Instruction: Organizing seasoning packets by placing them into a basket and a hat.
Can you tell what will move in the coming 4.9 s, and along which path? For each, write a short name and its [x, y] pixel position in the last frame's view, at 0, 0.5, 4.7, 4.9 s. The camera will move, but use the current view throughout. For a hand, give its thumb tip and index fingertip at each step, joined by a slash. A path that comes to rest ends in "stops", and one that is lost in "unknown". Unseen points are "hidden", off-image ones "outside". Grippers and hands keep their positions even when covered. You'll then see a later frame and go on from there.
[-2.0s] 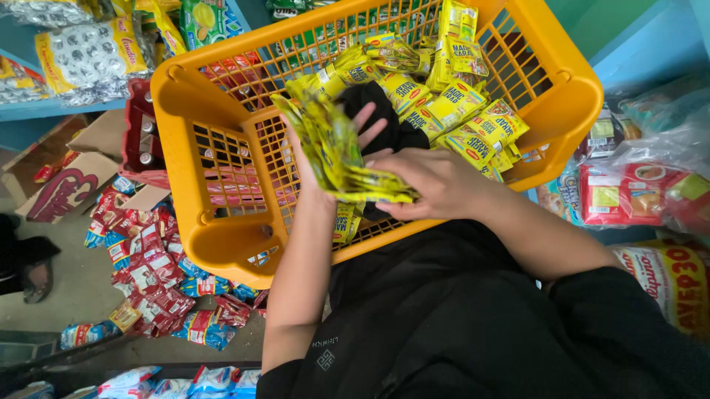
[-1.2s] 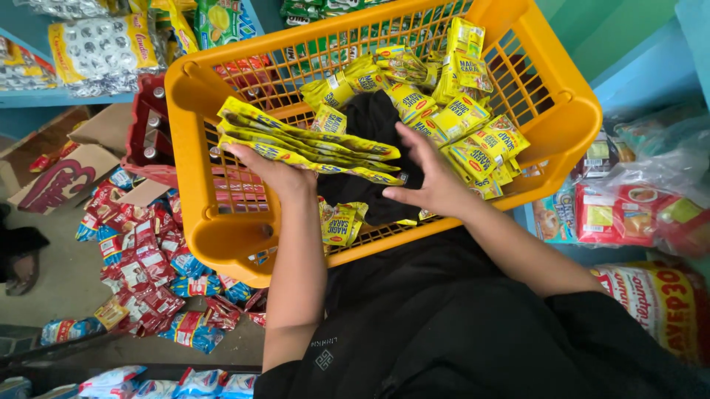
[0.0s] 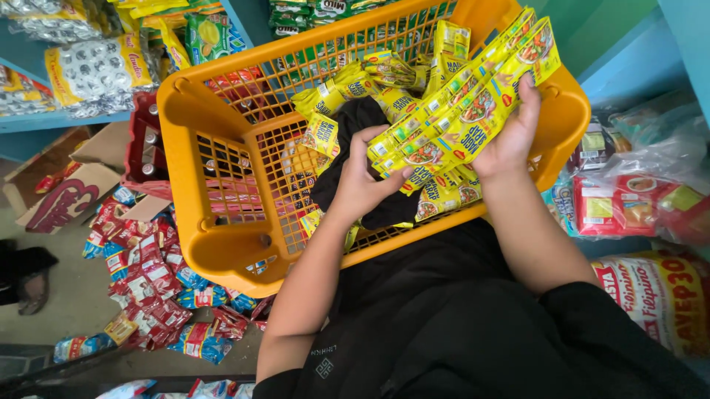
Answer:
left hand: [407, 173]/[385, 131] [373, 141]/[369, 121] unknown
right hand: [525, 81]/[500, 59] [506, 68]/[472, 56] outside outside

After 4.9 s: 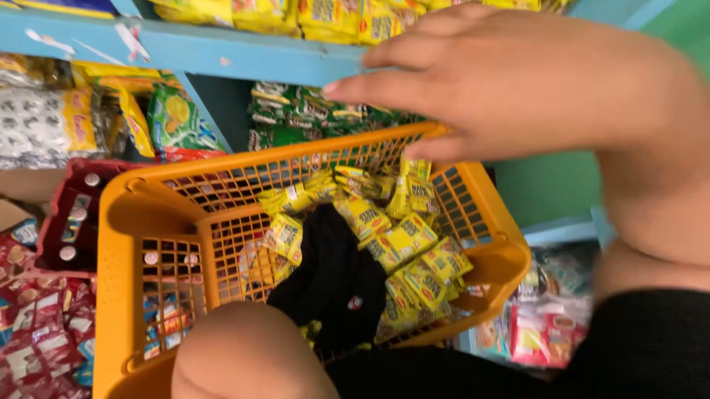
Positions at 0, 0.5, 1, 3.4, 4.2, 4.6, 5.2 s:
black cloth hat: [331, 283] [331, 283] [331, 283] hidden [417, 246] [413, 246] [410, 248]
single yellow seasoning packet strip: [284, 238] [284, 238] [284, 238] [231, 253] [366, 324] [321, 292] [331, 292]
right hand: [423, 152]/[348, 79] [340, 194]/[329, 159] [346, 212]/[340, 185] unknown

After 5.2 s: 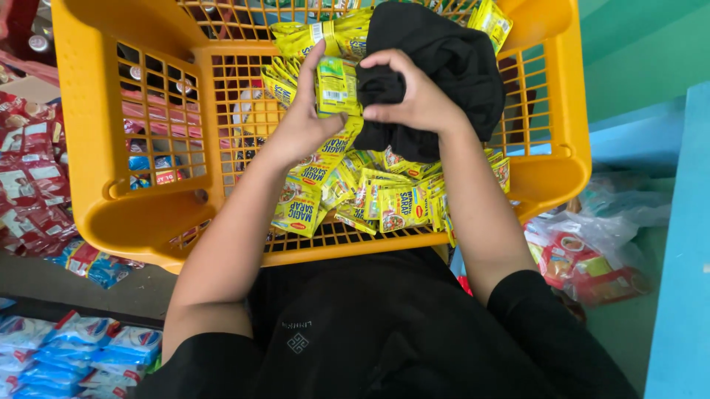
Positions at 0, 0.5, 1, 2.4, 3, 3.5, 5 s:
black cloth hat: [430, 78] [438, 75] [434, 90] [418, 105] [435, 99] [436, 97] [439, 106]
single yellow seasoning packet strip: [328, 133] [335, 124] [329, 145] [341, 137] [362, 131] [367, 123] [359, 136]
left hand: [336, 121]/[323, 40] [351, 124]/[330, 40] [335, 115]/[328, 69] [319, 77]/[355, 58] [348, 83]/[365, 51] [361, 76]/[368, 42] [355, 65]/[375, 59]
right hand: [369, 116]/[366, 65] [361, 123]/[355, 65] [379, 105]/[365, 80] [343, 107]/[342, 83] [369, 75]/[375, 56] [377, 66]/[396, 23] [366, 85]/[370, 65]

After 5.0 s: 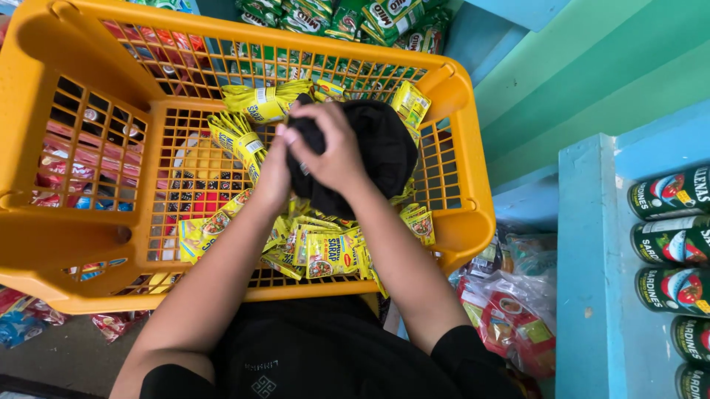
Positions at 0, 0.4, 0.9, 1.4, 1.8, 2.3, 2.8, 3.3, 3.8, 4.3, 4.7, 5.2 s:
black cloth hat: [361, 153] [360, 152] [352, 157] [347, 154] [344, 153] [345, 155] [345, 154] [345, 153] [353, 148] [346, 152] stops
single yellow seasoning packet strip: [288, 177] [290, 175] [282, 173] [275, 169] [274, 167] [277, 169] [278, 176] [285, 190] [287, 189] [280, 194] stops
left hand: [282, 112]/[307, 111] [281, 119]/[299, 101] [269, 110]/[295, 108] [262, 119]/[280, 93] [257, 117]/[282, 97] [259, 117]/[285, 102] [263, 124]/[289, 110] [267, 127]/[296, 120] [274, 127]/[303, 120] [267, 130]/[287, 112] [262, 127]/[288, 117] [260, 127]/[287, 109]
right hand: [292, 130]/[297, 113] [297, 126]/[304, 110] [281, 141]/[286, 121] [278, 145]/[281, 123] [277, 144]/[281, 122] [275, 145]/[279, 122] [275, 141]/[276, 119] [278, 135]/[282, 114] [286, 127]/[288, 106] [279, 130]/[285, 105] stops

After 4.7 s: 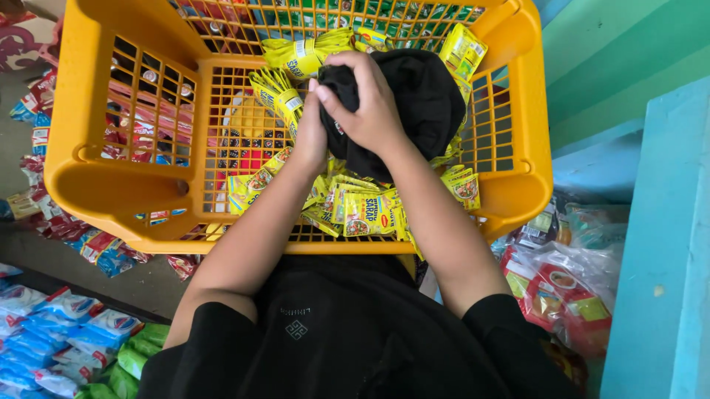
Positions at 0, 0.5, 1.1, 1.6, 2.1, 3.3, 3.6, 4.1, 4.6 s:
single yellow seasoning packet strip: [328, 155] [329, 154] [345, 153] [339, 136] [338, 127] [310, 115] [319, 116] [311, 109] [311, 110]
left hand: [313, 87]/[339, 76] [312, 86]/[339, 67] [331, 96]/[346, 66] [323, 93]/[336, 60] [321, 89]/[340, 61] [293, 75]/[300, 35] [307, 82]/[312, 41] [291, 74]/[304, 36] [282, 71]/[304, 34]
right hand: [324, 90]/[335, 60] [328, 89]/[336, 66] [353, 65]/[361, 53] [348, 69]/[355, 57] [353, 64]/[360, 54] [323, 92]/[326, 75] [331, 77]/[337, 62] [321, 88]/[328, 61] [322, 93]/[333, 54]

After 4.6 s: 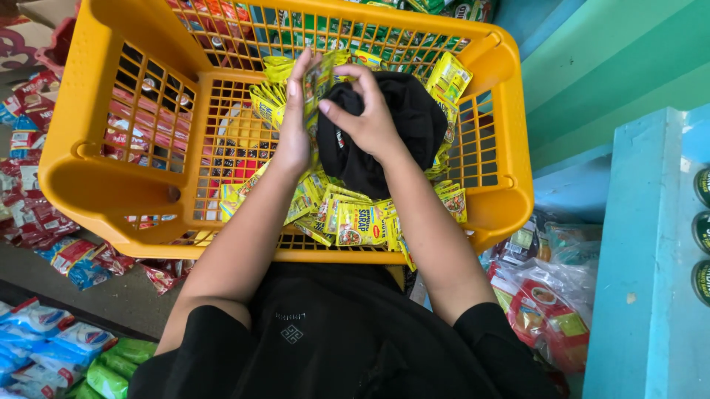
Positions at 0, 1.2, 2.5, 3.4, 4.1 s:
single yellow seasoning packet strip: [314, 122] [316, 136] [316, 141] [297, 116] [298, 110]
left hand: [291, 84]/[312, 52] [316, 94]/[326, 72] [330, 145]/[333, 135] [275, 78]/[311, 72] [249, 63]/[301, 58]
right hand: [325, 107]/[337, 72] [323, 103]/[336, 81] [335, 96]/[332, 78] [332, 92]/[339, 79] [330, 99]/[337, 85]

